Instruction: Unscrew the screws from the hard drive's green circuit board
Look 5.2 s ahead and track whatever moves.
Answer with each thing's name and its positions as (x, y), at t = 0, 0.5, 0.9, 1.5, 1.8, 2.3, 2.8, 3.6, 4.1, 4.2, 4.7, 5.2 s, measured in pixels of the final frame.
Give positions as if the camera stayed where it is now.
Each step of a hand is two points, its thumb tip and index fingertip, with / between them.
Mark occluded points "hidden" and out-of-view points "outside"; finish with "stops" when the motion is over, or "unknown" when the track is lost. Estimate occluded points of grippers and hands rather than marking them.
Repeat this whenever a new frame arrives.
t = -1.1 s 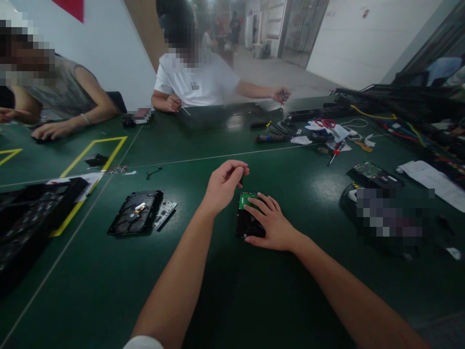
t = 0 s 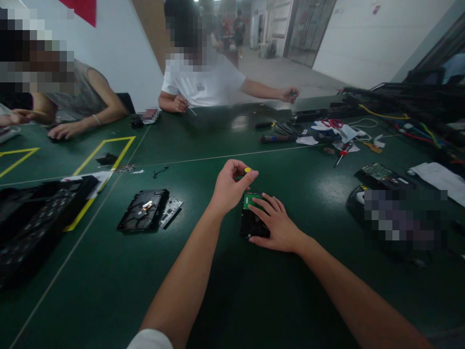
left hand: (257, 172)/(248, 169) (255, 170)/(251, 170) (255, 170)/(252, 166) (259, 176)/(250, 170) (254, 169)/(258, 172) (257, 174)/(248, 174) (253, 172)/(259, 173) (249, 167)/(256, 170) (255, 170)/(248, 173) (255, 170)/(251, 170) (255, 171)/(248, 168) (252, 169)/(253, 169)

